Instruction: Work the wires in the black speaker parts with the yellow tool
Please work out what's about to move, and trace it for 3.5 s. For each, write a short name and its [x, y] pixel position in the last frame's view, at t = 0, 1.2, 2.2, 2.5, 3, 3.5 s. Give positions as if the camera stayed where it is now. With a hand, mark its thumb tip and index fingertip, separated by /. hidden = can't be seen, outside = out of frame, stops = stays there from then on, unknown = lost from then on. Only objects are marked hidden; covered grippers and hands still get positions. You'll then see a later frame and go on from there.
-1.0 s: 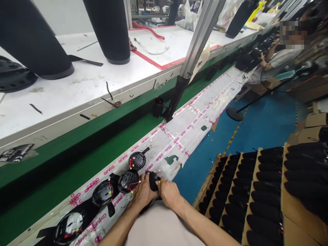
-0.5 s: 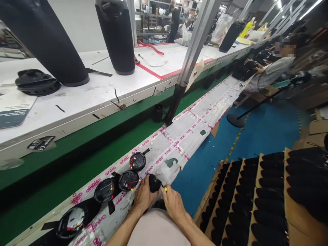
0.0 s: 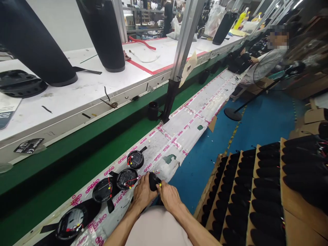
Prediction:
right hand: [159, 185]/[160, 187] [159, 184]/[160, 187] [164, 190]/[162, 185] [163, 189]/[162, 187] [168, 189]/[163, 186] [161, 187]/[161, 187]

